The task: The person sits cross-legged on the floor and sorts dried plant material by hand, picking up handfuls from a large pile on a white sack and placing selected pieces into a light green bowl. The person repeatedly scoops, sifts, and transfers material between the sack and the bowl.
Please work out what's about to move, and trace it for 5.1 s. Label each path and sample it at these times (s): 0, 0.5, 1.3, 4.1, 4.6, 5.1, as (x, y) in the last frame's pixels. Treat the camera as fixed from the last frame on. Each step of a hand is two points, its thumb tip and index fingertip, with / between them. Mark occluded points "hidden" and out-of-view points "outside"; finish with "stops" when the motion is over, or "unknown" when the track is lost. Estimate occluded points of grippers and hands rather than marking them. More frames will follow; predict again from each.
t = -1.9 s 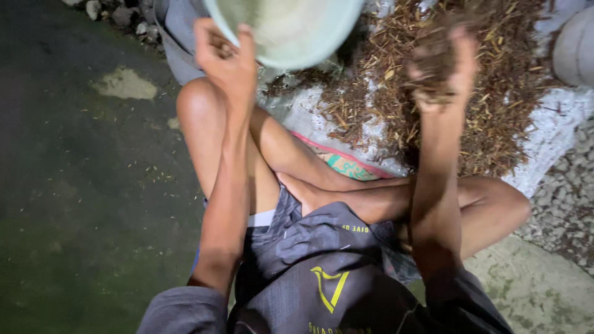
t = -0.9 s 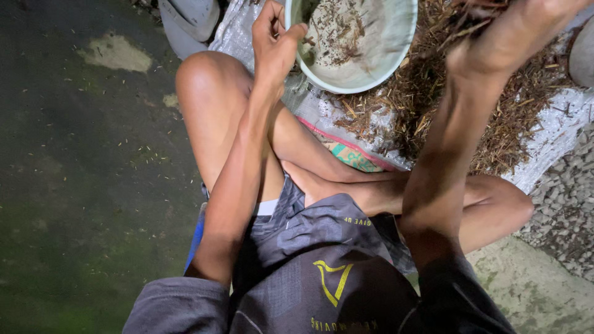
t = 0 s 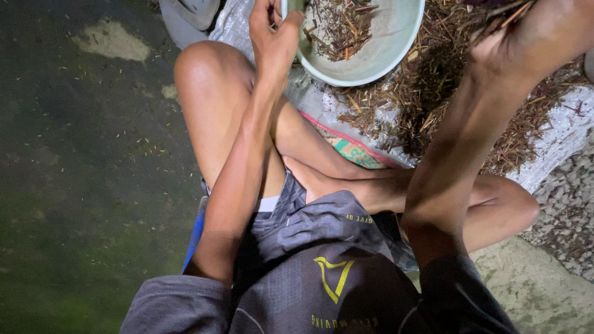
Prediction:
large handful of dried plant stems: (499, 13) (544, 35) (521, 107) hidden (483, 20) hidden
left hand: (296, 15)/(287, 16) (337, 15)/outside outside (270, 33)/(275, 21) (318, 12)/outside (312, 19)/(318, 8)
right hand: outside outside/(573, 2) (527, 97)/(526, 95) unknown

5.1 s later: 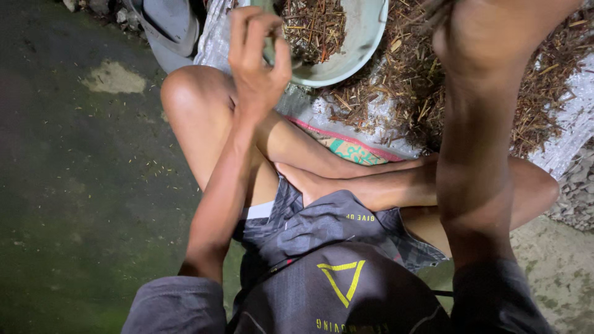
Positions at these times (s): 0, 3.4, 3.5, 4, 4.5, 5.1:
large handful of dried plant stems: hidden hidden hidden hidden (407, 4) outside
left hand: (271, 32)/(272, 22) (290, 26)/(291, 27) (288, 25)/(287, 28) (283, 20)/(285, 16) (283, 31)/(281, 30) (329, 19)/(323, 20)

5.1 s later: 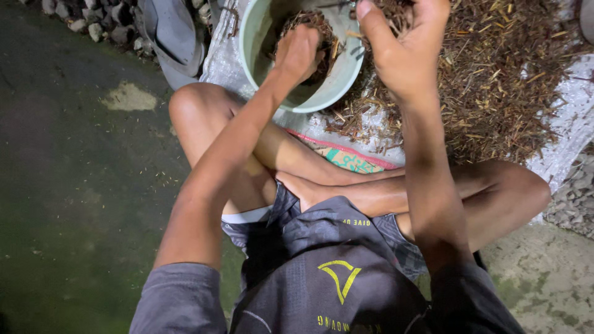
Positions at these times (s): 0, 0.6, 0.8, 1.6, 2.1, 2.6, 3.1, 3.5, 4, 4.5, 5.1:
large handful of dried plant stems: (392, 15) (380, 8) (375, 5) (369, 38) (376, 52) (381, 82) (363, 81) (348, 70) (329, 56) (331, 65) (329, 73)
left hand: (321, 39)/(315, 41) (285, 49)/(280, 40) (293, 67)/(299, 59) (267, 78)/(271, 68) (305, 80)/(309, 72) (326, 62)/(330, 61) (296, 61)/(286, 58) (293, 57)/(281, 58) (275, 65)/(264, 71) (272, 71)/(263, 76) (279, 78)/(264, 79)

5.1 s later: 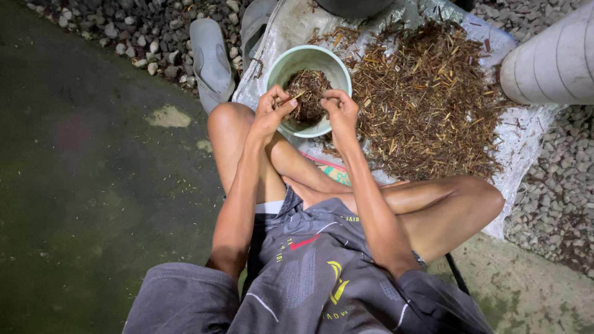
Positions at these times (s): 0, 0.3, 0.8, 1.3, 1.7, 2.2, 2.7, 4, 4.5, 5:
light green plastic bowl: (308, 91) (308, 91) (308, 91) (308, 91) (308, 91) (308, 91) (308, 91) (253, 82) (257, 71) (260, 64)
large handful of dried plant stems: (330, 102) (317, 104) (324, 105) (330, 111) (329, 119) (322, 108) hidden hidden hidden hidden
small handful of dried plant bits: hidden hidden hidden hidden hidden hidden hidden (348, 127) (323, 101) (322, 95)
left hand: (296, 102)/(285, 103) (300, 105)/(289, 105) (299, 101)/(290, 103) (296, 99)/(293, 93) (291, 105)/(296, 100) (321, 106)/(329, 86) (277, 88)/(264, 71) (227, 87)/(215, 79) (230, 87)/(218, 78) (235, 85)/(224, 76)
right hand: (322, 103)/(321, 97) (304, 108)/(305, 101) (322, 101)/(319, 96) (334, 101)/(326, 97) (331, 105)/(326, 99) (329, 89)/(317, 88) outside (357, 122)/(350, 115) (330, 96)/(329, 93) (327, 90)/(331, 92)

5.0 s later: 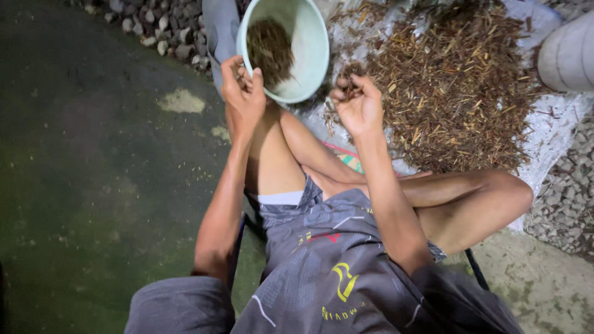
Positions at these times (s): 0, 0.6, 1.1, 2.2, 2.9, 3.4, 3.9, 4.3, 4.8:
light green plastic bowl: (283, 46) (323, 78) (323, 78) (323, 78) (323, 78) (323, 78) (279, 40) stops
small handful of dried plant bits: (350, 82) (368, 94) (375, 93) (375, 98) (374, 99) hidden hidden hidden hidden
left hand: (257, 71)/(246, 61) (365, 112)/(369, 66) (365, 94)/(369, 83) (365, 123)/(364, 110) unknown
right hand: (356, 77)/(360, 79) (381, 87)/(376, 80) (395, 84)/(385, 77) (406, 93)/(377, 83) (403, 95)/(374, 85) (375, 69)/(378, 54) (356, 120)/(346, 101) (352, 64)/(374, 32) (359, 87)/(356, 78)

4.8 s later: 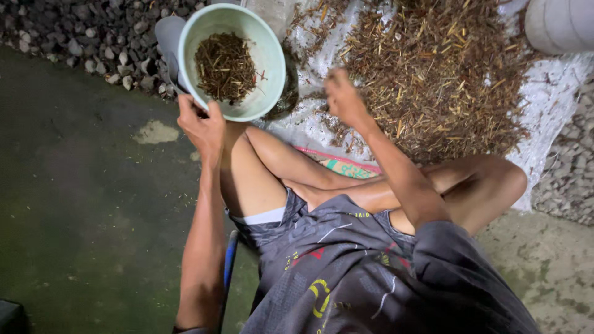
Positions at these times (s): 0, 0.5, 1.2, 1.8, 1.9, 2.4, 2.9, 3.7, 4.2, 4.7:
light green plastic bowl: (232, 62) (267, 81) (261, 77) (269, 83) (269, 83) (291, 67) outside (300, 71) (278, 87) (279, 85)
left hand: (209, 101)/(202, 104) (234, 98)/(224, 98) (222, 88)/(213, 90) (233, 90)/(221, 92) (234, 91)/(223, 95) (229, 92)/(223, 97) (252, 100)/(239, 103) (231, 94)/(224, 88) (239, 93)/(226, 84) (242, 87)/(228, 86)
right hand: (329, 91)/(323, 83) (309, 61)/(304, 45) (373, 91)/(370, 83) (344, 79)/(329, 72) (311, 94)/(310, 78) (323, 126)/(316, 117) outside (303, 127)/(307, 114) (417, 63)/(467, 36) (346, 50)/outside

